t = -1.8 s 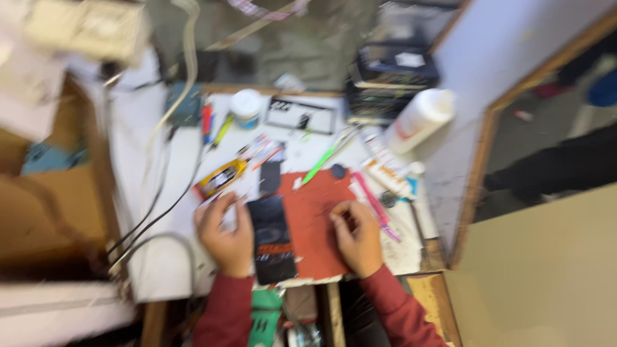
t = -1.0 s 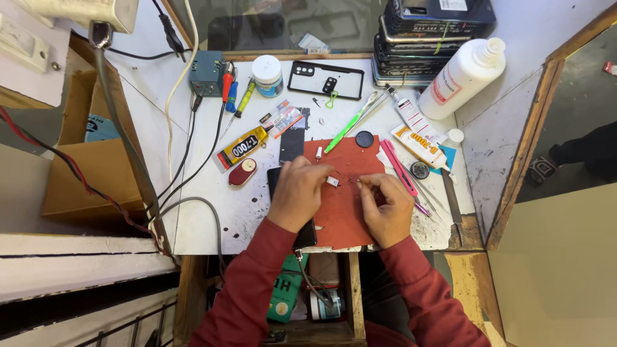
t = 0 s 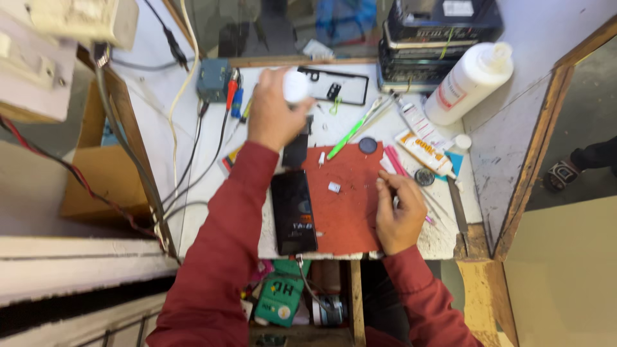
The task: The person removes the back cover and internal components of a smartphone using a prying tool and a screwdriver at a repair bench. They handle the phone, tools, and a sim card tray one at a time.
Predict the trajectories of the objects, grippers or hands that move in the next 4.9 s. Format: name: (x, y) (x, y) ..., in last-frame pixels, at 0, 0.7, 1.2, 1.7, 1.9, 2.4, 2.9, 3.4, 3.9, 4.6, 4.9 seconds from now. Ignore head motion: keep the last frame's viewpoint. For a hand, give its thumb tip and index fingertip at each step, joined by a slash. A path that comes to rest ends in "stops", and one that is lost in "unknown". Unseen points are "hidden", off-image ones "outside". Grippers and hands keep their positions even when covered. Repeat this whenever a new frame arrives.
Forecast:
small plastic jar with blue label: (297, 98) (351, 234) (347, 234) (349, 231) (349, 231) (359, 234) (407, 275) (398, 314) (401, 328) (400, 337) (355, 337)
white round jar lid: (296, 85) (353, 222) (346, 220) (306, 204) (311, 207) (362, 223) (386, 256) (383, 311) (374, 332) (382, 342) (356, 326)
left hand: (312, 104)/(289, 73) (358, 248)/(348, 205) (364, 242)/(347, 212) (317, 214)/(302, 196) (322, 221)/(306, 199) (377, 240)/(365, 208) (400, 266)/(388, 237) (400, 323)/(396, 295) (393, 343)/(393, 316) outside/(411, 340) outside/(381, 341)
right hand: (380, 186)/(381, 174) (380, 198)/(380, 193) (380, 201)/(380, 196) (363, 224)/(360, 216) (363, 224)/(350, 215) (405, 230)/(401, 221) (391, 284)/(422, 250) (443, 318)/(413, 269) (423, 311)/(403, 270) (381, 304)/(375, 276) (360, 301)/(357, 279)

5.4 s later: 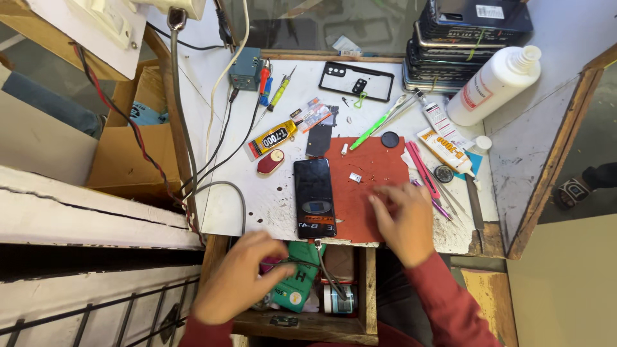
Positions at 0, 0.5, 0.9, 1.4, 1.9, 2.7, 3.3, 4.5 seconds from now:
black smartphone: (314, 198) (317, 193) (334, 201) (351, 225) (350, 229) (353, 235) (369, 215) (367, 200)
small SIM card tray: (355, 177) (359, 177) (392, 176) (368, 220) (364, 224) (372, 230) hidden hidden
small plastic jar with blue label: (297, 284) (243, 271) stops
white round jar lid: (294, 275) (236, 263) stops
left hand: (287, 274)/(277, 263) (335, 199)/(286, 160) (331, 204)/(325, 179) (354, 243)/(355, 219) (355, 246)/(359, 220) (357, 250)/(363, 225) (349, 223)/(356, 207) (354, 203)/(347, 191)
right hand: (373, 198)/(378, 191) (360, 183)/(367, 179) (399, 183)/(402, 168) (383, 225)/(387, 214) (380, 233)/(383, 224) (385, 239)/(390, 232) (399, 201)/(401, 197) (377, 201)/(375, 190)

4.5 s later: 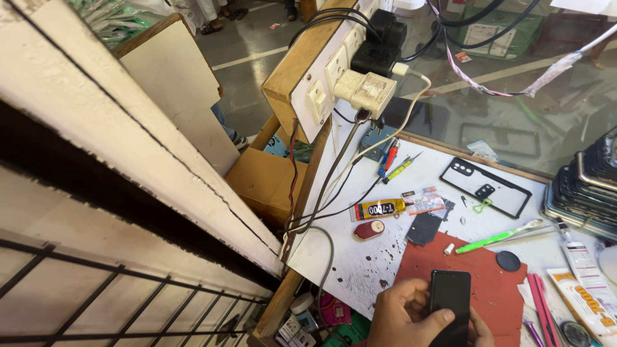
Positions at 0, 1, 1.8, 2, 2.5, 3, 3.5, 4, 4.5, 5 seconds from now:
black smartphone: (449, 308) (463, 322) (451, 303) (439, 287) (439, 290) (444, 284) (443, 293) (475, 317) (427, 306) (428, 313)
left hand: (446, 313)/(441, 296) (380, 260)/(391, 270) (428, 306)/(430, 303) (418, 284)/(420, 289) (417, 286)/(422, 292) (414, 291)/(416, 294) (423, 306)/(422, 303) (391, 261)/(413, 270) (385, 257)/(409, 268) (403, 267)/(408, 263)
right hand: (456, 313)/(455, 298) (433, 342)/(503, 332) (421, 325)/(479, 305) (445, 320)/(462, 285) (441, 329)/(463, 287) (425, 322)/(460, 280) (415, 312)/(460, 287) (485, 331)/(468, 298) (430, 317)/(440, 296) (456, 327)/(468, 316)

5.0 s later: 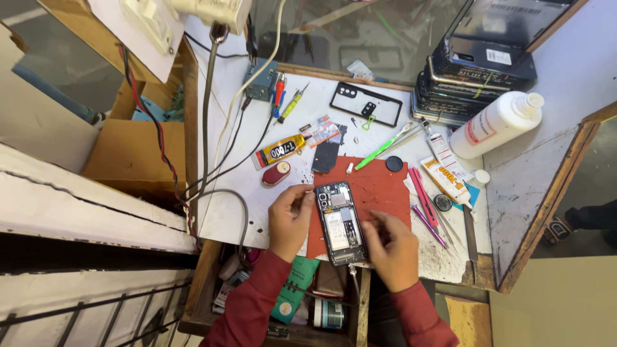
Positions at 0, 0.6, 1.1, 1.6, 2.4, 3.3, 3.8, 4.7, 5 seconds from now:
black motherboard cover plate: (328, 152) (335, 140) (329, 158) (293, 186) (301, 179) stops
grey charging cable: (357, 291) (361, 291) (361, 291) hidden hidden (357, 275) stops
left hand: (311, 191)/(315, 187) (317, 153)/(327, 143) (303, 169)/(308, 157) (285, 217)/(290, 204) (331, 209)/(328, 205) (317, 213)/(315, 210) (318, 215)/(316, 212) (316, 217)/(315, 213) (326, 224)/(325, 219)
right hand: (365, 226)/(373, 213) (375, 221)/(378, 218) (367, 228)/(374, 217) (324, 246)/(359, 210) (328, 246)/(362, 212) (351, 266)/(361, 269) stops

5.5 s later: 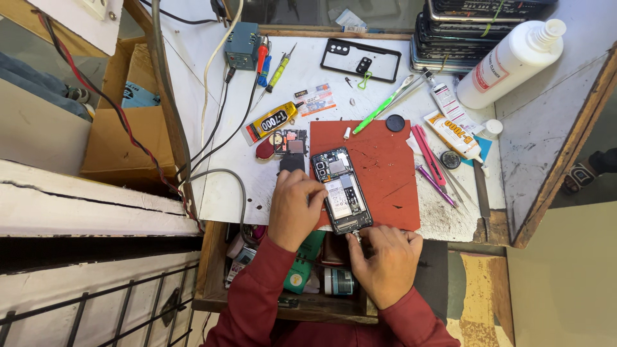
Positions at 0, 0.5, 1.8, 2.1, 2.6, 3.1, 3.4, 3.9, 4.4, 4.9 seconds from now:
grey charging cable: (358, 238) (359, 238) (360, 238) (360, 239) (360, 239) (360, 239) (360, 240) (350, 254) hidden hidden
left hand: (325, 192)/(323, 190) (329, 178)/(325, 176) (329, 178)/(326, 176) (329, 177)/(325, 177) (329, 178)/(326, 177) (329, 178)/(326, 178) (330, 179)/(327, 178) (330, 177)/(327, 177) (329, 178)/(325, 177) (329, 179)/(322, 173)
right hand: (351, 235)/(363, 237) (351, 236)/(363, 234) (351, 235)/(362, 235) (351, 235)/(363, 235) (352, 234)/(363, 237) (351, 234)/(363, 237) (353, 235)/(365, 239) (343, 252)/(352, 249) (335, 256)/(351, 249) (336, 255)/(351, 250)

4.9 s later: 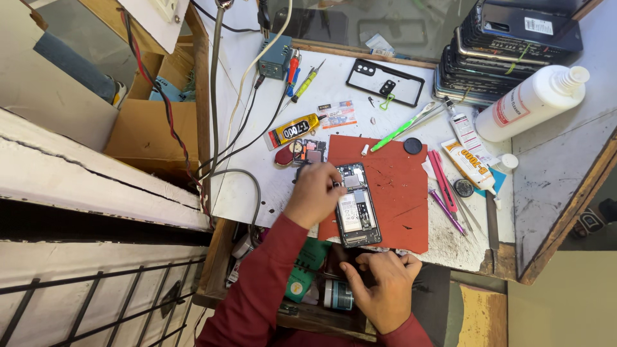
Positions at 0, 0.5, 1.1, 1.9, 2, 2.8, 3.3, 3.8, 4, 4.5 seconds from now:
black motherboard cover plate: (309, 155) (310, 173) (379, 236) (371, 235) (371, 234) (374, 235) (375, 244) (394, 232) (402, 227) (375, 215)
left hand: (341, 192)/(335, 185) (305, 165)/(299, 144) (359, 235)/(363, 229) (338, 185)/(332, 158) (340, 185)/(338, 161) (343, 185)/(341, 162) (348, 175)/(344, 165) (340, 222)/(335, 166) (348, 224)/(330, 173) (336, 191)/(333, 171)
right hand: (343, 266)/(358, 263) (352, 268)/(360, 271) (375, 241)/(384, 215) (380, 236)/(384, 209) (380, 237)/(385, 208) (381, 236)/(387, 209) (384, 243)/(388, 225) (404, 235)/(409, 221) (409, 226)/(415, 210) (378, 212)/(377, 199)

